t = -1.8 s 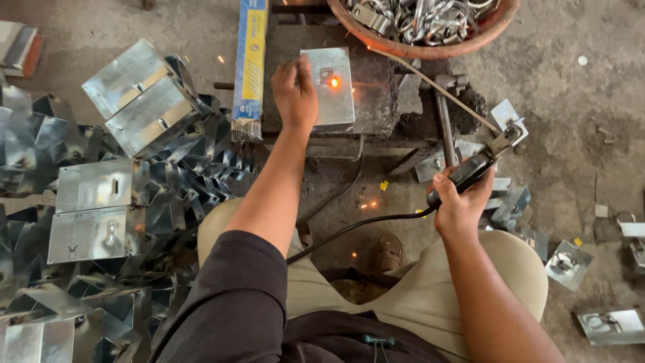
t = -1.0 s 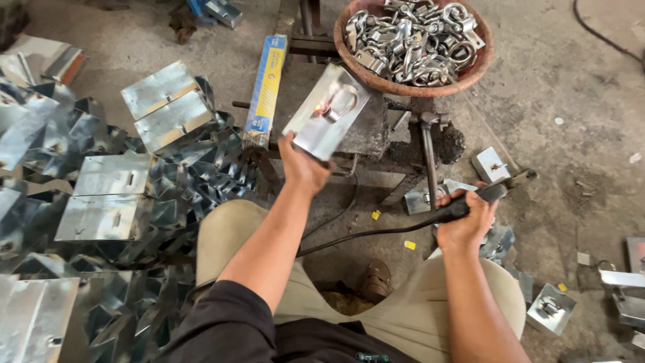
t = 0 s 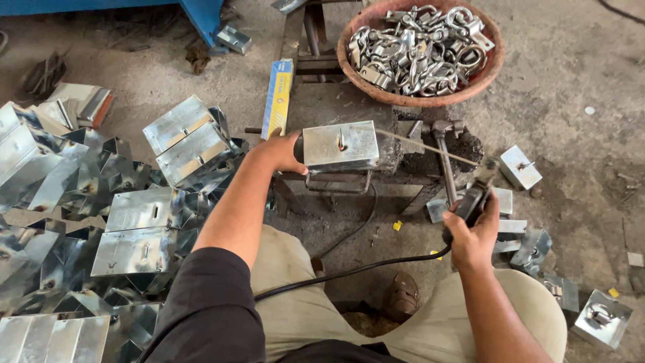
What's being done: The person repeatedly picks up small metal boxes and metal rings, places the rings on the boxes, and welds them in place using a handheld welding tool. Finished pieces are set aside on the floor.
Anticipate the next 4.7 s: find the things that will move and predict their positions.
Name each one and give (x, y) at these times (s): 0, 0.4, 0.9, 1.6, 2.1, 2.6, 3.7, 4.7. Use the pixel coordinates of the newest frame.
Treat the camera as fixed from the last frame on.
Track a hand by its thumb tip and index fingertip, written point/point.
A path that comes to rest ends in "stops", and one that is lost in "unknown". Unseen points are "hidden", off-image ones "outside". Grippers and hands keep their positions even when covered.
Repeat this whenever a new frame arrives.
welding electrode holder with rod: (472, 200) (458, 187) (455, 187) (462, 192) (457, 194) (446, 190) (249, 229) (200, 222)
left hand: (304, 176)/(300, 128) (302, 178)/(299, 129) (302, 177)/(298, 126) (304, 177)/(300, 129) (305, 179)/(300, 129) (304, 180)/(299, 131) (413, 242)/(413, 239) (428, 242)/(430, 245)
right hand: (449, 215)/(476, 186) (432, 217)/(459, 185) (430, 218)/(451, 189) (432, 218)/(450, 197) (434, 217)/(449, 198) (433, 217)/(447, 194) (345, 268)/(357, 229) (332, 259)/(338, 220)

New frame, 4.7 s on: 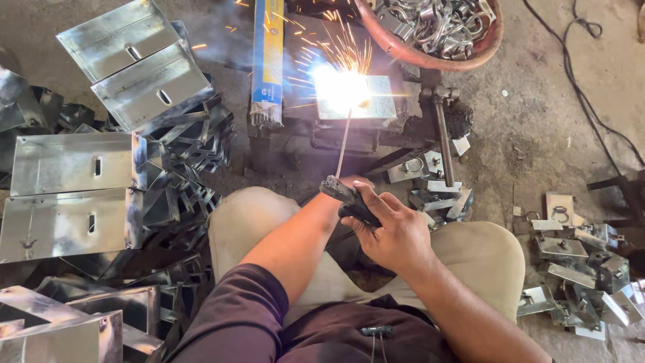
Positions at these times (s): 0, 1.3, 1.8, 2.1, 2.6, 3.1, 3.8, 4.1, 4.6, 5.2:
welding electrode holder with rod: (353, 202) (360, 218) (488, 214) (596, 217) (540, 272) (550, 260) (550, 260) (550, 260) hidden hidden
small metal box with ring: (355, 100) (355, 100) (355, 100) (355, 100) (355, 100) (323, 94) (454, 223) (454, 252) hidden hidden
left hand: (374, 197)/(374, 200) (369, 197)/(367, 200) (368, 207)/(367, 188) (366, 176)/(359, 154) (275, 117)/(282, 50) (328, 121)/(348, 71) (449, 197)/(483, 144) (350, 141)/(352, 94) (19, 77)/outside outside
right hand: (342, 222)/(358, 181) (348, 226)/(359, 184) (427, 200)/(440, 180) (615, 216)/(565, 203) (460, 261)/(446, 256) (431, 269)/(424, 275) (417, 287)/(414, 288) (464, 276)/(460, 274) (459, 123)/(458, 116) (377, 101)/(377, 100)

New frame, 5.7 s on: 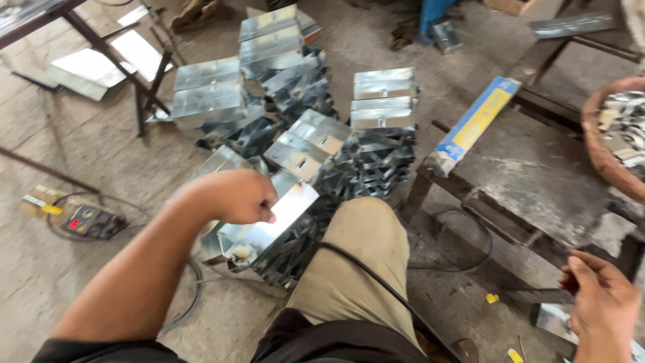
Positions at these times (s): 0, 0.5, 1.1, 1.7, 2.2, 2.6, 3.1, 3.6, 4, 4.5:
small slotted metal box: (270, 218) (502, 221) (556, 231) (556, 231) (556, 231) (556, 231) (556, 231) (556, 231) (565, 231) (608, 216)
metal ring with tab: hidden hidden hidden outside (573, 239) (559, 230) (565, 229) (558, 235) (559, 240) (582, 226)
left hand: (274, 221)/(262, 211) (513, 213)/(492, 213) outside/(635, 202) outside (591, 230)/(584, 230) (576, 217)/(575, 218) (589, 220)/(583, 218) (572, 228)/(576, 219) (566, 229)/(572, 216) (546, 260)/(560, 251)
right hand: (572, 261)/(572, 259) (584, 286)/(585, 282) (540, 287)/(548, 277) (630, 299)/outside (586, 302)/(615, 298) outside outside (638, 330)/(644, 335) outside outside

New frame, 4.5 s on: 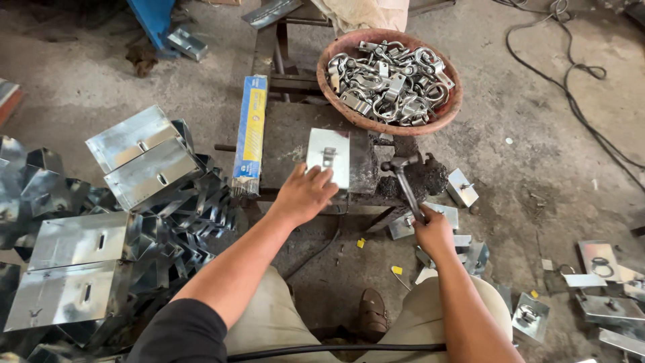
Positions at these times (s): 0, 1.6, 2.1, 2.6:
welding electrode holder with rod: hidden hidden (431, 219) (412, 217)
metal ring with tab: (329, 156) (322, 141) stops
metal-handled hammer: (406, 189) (417, 173) stops
left hand: (330, 198)/(331, 186) (316, 138)/(316, 133) stops

